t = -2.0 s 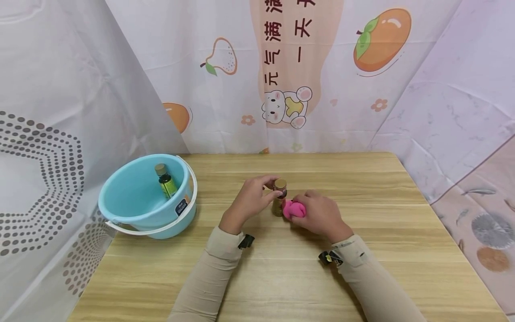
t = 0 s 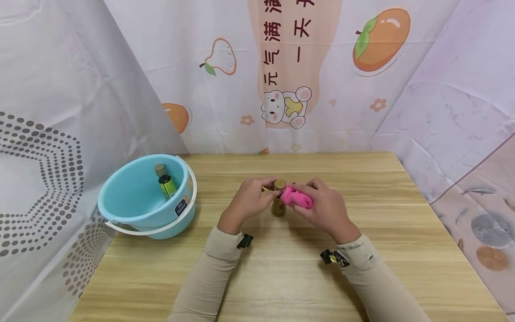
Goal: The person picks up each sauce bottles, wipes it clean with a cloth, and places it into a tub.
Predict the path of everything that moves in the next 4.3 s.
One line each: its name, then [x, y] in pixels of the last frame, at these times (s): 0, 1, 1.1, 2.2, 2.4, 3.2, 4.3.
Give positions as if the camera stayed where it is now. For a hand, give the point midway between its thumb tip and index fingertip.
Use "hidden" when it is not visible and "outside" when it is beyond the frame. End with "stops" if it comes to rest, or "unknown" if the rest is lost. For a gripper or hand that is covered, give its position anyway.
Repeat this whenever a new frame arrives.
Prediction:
pink cloth: [297, 198] [293, 210] [292, 210] [291, 212] [292, 209] [294, 201] [294, 200]
right hand: [289, 197] [289, 213] [289, 214] [290, 219] [291, 216] [291, 204] [290, 202]

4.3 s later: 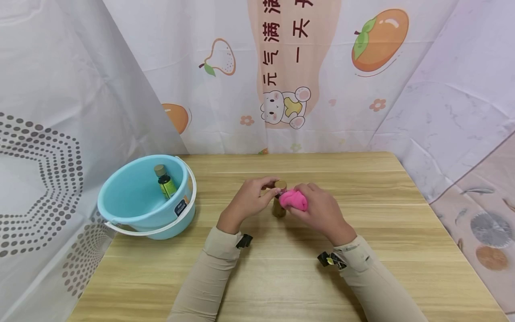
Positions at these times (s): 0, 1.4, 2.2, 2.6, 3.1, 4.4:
pink cloth: [294, 200] [289, 213] [292, 204] [293, 201] [294, 197] [291, 212]
right hand: [289, 202] [287, 216] [289, 206] [290, 203] [289, 199] [288, 217]

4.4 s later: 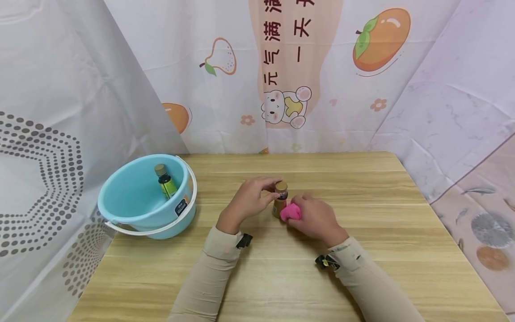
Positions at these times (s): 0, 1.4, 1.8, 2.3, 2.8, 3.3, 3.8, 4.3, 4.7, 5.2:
pink cloth: [291, 212] [294, 203] [294, 200] [295, 197] [295, 198] [292, 205] [290, 212] [290, 213] [290, 210] [291, 205]
right hand: [289, 217] [290, 206] [291, 202] [292, 197] [289, 200] [288, 209] [287, 216] [287, 218] [287, 215] [288, 207]

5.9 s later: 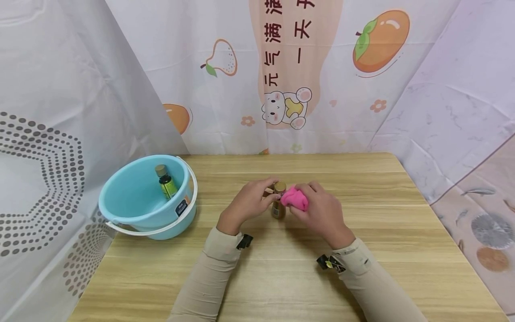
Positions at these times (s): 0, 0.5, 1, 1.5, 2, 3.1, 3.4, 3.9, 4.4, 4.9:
pink cloth: [295, 199] [295, 197] [294, 200] [291, 208] [290, 214] [291, 207] [292, 206] [293, 203] stops
right hand: [292, 199] [292, 197] [290, 202] [287, 210] [287, 219] [288, 209] [288, 206] stops

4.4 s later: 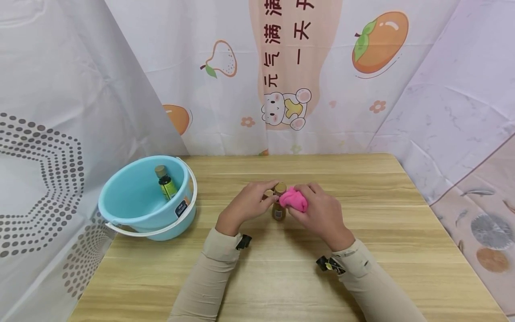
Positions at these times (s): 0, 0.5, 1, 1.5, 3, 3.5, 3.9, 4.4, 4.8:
pink cloth: [293, 199] [293, 202] [291, 208] [290, 215] [292, 205] [294, 201] [294, 202] [292, 208] [291, 210]
right hand: [290, 200] [290, 204] [288, 212] [288, 219] [289, 207] [290, 201] [289, 202] [288, 209] [287, 213]

